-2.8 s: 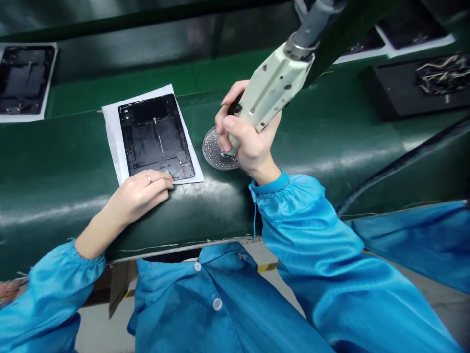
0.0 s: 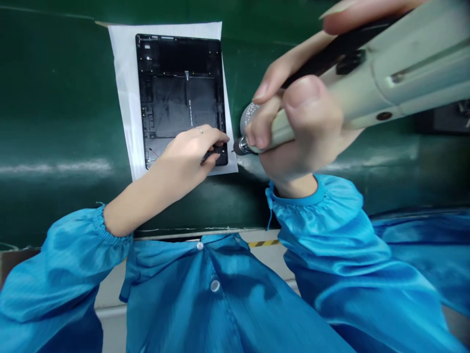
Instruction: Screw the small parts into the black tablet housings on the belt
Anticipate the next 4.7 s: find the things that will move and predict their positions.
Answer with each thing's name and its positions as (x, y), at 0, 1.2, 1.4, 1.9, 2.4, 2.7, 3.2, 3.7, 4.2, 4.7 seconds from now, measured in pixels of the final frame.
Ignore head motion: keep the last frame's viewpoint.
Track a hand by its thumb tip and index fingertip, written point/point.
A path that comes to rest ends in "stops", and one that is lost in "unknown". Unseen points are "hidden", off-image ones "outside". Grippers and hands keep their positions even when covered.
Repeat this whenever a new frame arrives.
pale green electric screwdriver: (382, 78) (332, 96) (322, 106) (416, 56) hidden outside outside outside hidden (355, 71)
black tablet housing on white sheet: (182, 100) (181, 99) (182, 101) (181, 98) (193, 89) (201, 87) (204, 84) (202, 83) (187, 92) (182, 99)
left hand: (213, 155)/(227, 147) (217, 157)/(234, 144) (217, 158)/(231, 151) (218, 156)/(228, 148) (210, 149)/(225, 140) stops
right hand: (297, 77)/(308, 34) (261, 94)/(291, 62) (242, 92)/(254, 87) unknown

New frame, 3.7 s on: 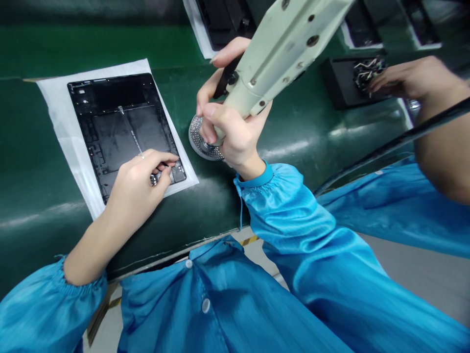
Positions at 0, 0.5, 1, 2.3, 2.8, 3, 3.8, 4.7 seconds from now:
pale green electric screwdriver: (279, 54) (273, 85) (213, 119) (207, 112) (201, 101) (271, 65) (301, 56) (291, 64)
black tablet housing on white sheet: (125, 133) (127, 134) (130, 134) (128, 136) (133, 143) (120, 146) (1, 25) outside
black tablet housing on white sheet: (224, 20) (224, 20) (224, 20) (224, 20) (224, 20) (224, 20) (224, 20) outside
left hand: (163, 170)/(177, 164) (166, 169)/(181, 163) (167, 169)/(176, 167) (155, 174)/(168, 169) (114, 219)/(112, 226) (85, 213)/(81, 223) outside (130, 64)/(138, 56)
right hand: (207, 101)/(218, 65) (168, 118)/(187, 54) (144, 139)/(161, 125) (135, 147)/(152, 119) (133, 153)/(153, 107) (181, 121)/(209, 69) (250, 69)/(247, 52) (249, 85)/(228, 77)

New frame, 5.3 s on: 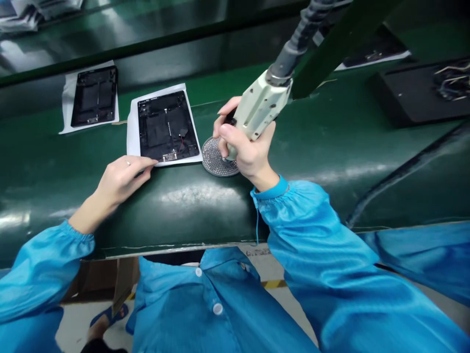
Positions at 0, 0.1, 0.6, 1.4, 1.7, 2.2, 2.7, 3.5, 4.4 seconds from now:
pale green electric screwdriver: (259, 108) (260, 108) (253, 109) (256, 108) (231, 98) (219, 123) (214, 131) (204, 134) (204, 132)
black tablet housing on white sheet: (167, 127) (166, 133) (161, 150) (156, 151) (159, 150) (158, 151) (160, 150) (159, 149) (156, 150)
left hand: (148, 169)/(156, 165) (147, 177)/(156, 173) (168, 184)/(171, 178) (192, 167)/(199, 166) (197, 167)/(193, 159) (194, 165)/(200, 164) (199, 172)/(203, 170) (194, 176)/(200, 172) (177, 188)/(203, 181)
right hand: (218, 127)/(222, 116) (218, 130)/(222, 117) (214, 137)/(218, 119) (219, 120)/(229, 98) (195, 119)/(207, 97) (186, 137)/(199, 116) (191, 140)/(197, 122) (172, 143)/(184, 126) (176, 150)/(184, 136)

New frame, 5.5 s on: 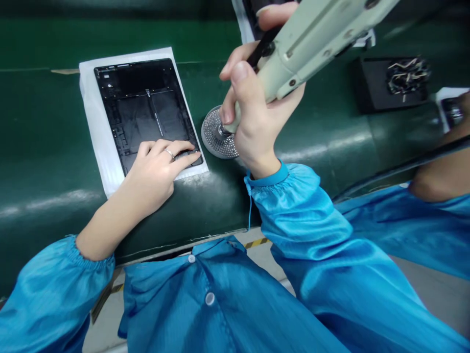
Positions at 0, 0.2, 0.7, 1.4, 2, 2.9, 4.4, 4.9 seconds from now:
pale green electric screwdriver: (308, 41) (302, 45) (294, 48) (293, 60) (249, 78) (237, 83) hidden hidden
black tablet housing on white sheet: (257, 12) (257, 12) (257, 12) (257, 12) (257, 12) (257, 12) (257, 12) (179, 47)
left hand: (166, 169)/(199, 157) (166, 169)/(200, 159) (167, 168)/(198, 160) (172, 168)/(199, 165) (174, 172)/(200, 165) (117, 144)/(90, 159) unknown
right hand: (266, 64)/(266, 22) (252, 60)/(257, 27) (251, 68)/(253, 27) (242, 87)/(252, 35) (212, 122)/(208, 74) (167, 122)/(183, 83) unknown

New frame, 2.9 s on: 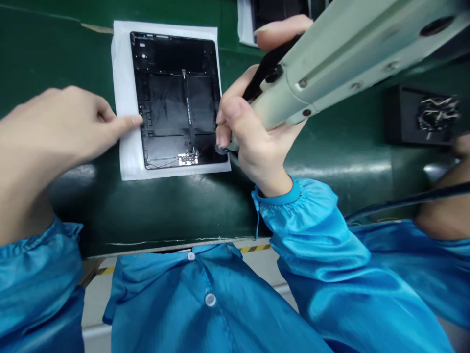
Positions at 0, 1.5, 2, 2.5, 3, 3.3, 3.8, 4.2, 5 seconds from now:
pale green electric screwdriver: (345, 61) hidden hidden (387, 36) outside outside outside (463, 33) (462, 22)
black tablet housing on white sheet: (178, 100) hidden hidden outside stops
black tablet housing on white sheet: (278, 12) (278, 12) (239, 20) (191, 31) (183, 91) (181, 90) (190, 89) stops

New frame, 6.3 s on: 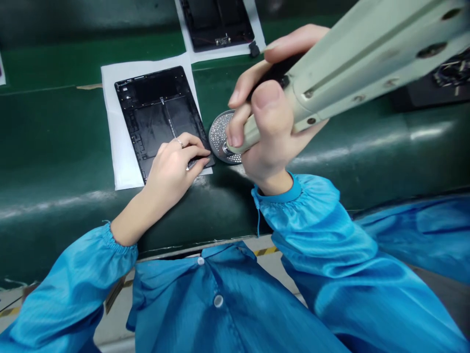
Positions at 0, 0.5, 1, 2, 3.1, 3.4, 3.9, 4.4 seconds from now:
pale green electric screwdriver: (356, 64) (307, 72) (300, 72) (267, 85) (333, 43) (353, 62) (330, 70) (357, 64)
left hand: (205, 159)/(209, 158) (202, 165)/(208, 161) (205, 169)/(208, 170) (201, 169)/(207, 171) (197, 172)/(207, 168) stops
right hand: (263, 83)/(267, 63) (238, 95)/(245, 69) (223, 105)/(233, 76) (203, 115)/(217, 87) (234, 105)/(263, 52) (261, 103)/(284, 64) (247, 118)/(267, 74) (244, 103)/(284, 50)

